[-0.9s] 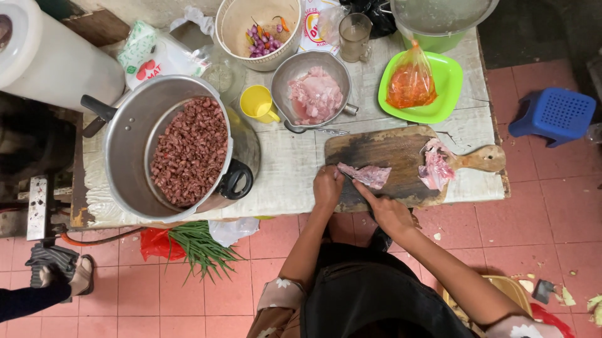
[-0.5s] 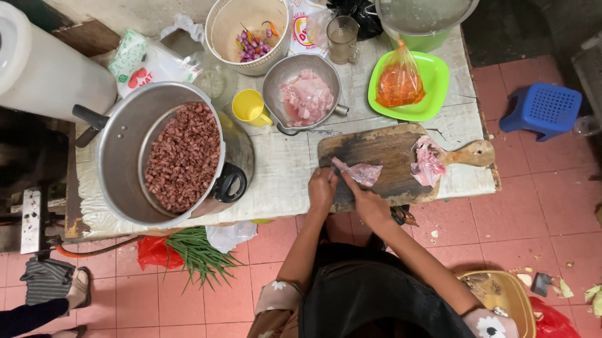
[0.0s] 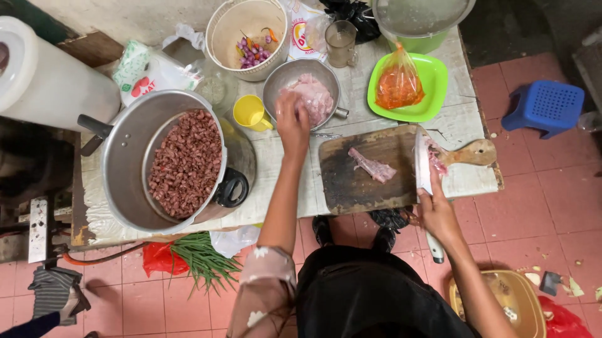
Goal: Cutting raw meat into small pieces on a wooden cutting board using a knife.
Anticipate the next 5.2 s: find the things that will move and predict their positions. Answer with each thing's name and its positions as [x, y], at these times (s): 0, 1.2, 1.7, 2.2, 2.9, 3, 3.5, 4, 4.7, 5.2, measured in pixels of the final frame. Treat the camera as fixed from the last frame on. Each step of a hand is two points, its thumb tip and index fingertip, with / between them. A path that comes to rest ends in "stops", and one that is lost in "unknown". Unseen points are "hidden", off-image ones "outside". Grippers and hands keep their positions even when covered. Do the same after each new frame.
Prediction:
kitchen knife with white handle: [424, 188] [432, 208] [432, 211] [428, 211] [391, 203] [378, 196] [364, 202] [361, 201] [361, 195] [348, 198]
elongated piece of raw pink meat: [373, 167] [380, 168] [368, 171] [369, 173] [358, 178] [355, 177] [360, 178] [363, 181] [358, 182] [355, 181]
left hand: [308, 110]/[308, 99] [375, 169]/[373, 159] [355, 167]/[351, 162] [359, 156]/[346, 159] [340, 175]/[339, 170] [339, 175]/[339, 170] [340, 181]/[339, 173] [339, 183]/[338, 176] [333, 189]/[330, 184] [329, 196]/[327, 194]
right hand: [416, 190]/[425, 161] [428, 214]/[436, 188] [426, 218]/[434, 192] [423, 219]/[431, 194] [390, 216]/[389, 188] [383, 213]/[379, 187] [366, 211]/[358, 189] [359, 206]/[351, 182] [360, 205]/[355, 180] [359, 210]/[341, 188]

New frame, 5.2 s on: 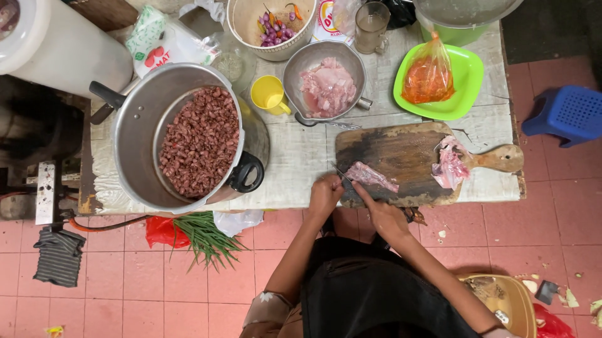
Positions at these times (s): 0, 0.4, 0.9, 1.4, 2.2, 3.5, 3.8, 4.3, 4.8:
kitchen knife with white handle: [362, 193] [388, 186] [391, 194] [384, 191] [391, 190] [386, 188] [384, 188] [424, 200] [446, 212]
elongated piece of raw pink meat: [371, 177] [367, 167] [377, 165] [379, 169] [375, 164] [385, 160] [382, 164] [389, 167] [389, 167]
left hand: [341, 188]/[339, 186] [352, 178]/[349, 176] [370, 166]/[364, 163] [361, 172]/[358, 169] [362, 167]/[361, 156] [368, 161]/[367, 155] [359, 155]/[358, 149] [318, 72]/[320, 69] [384, 155]/[396, 149]
right hand: [373, 207]/[356, 183] [388, 197]/[386, 170] [394, 204]/[391, 181] [392, 202]/[379, 180] [394, 199]/[390, 174] [387, 192]/[386, 166] [391, 204]/[382, 178] [418, 209]/[424, 177] [441, 221]/[446, 193]

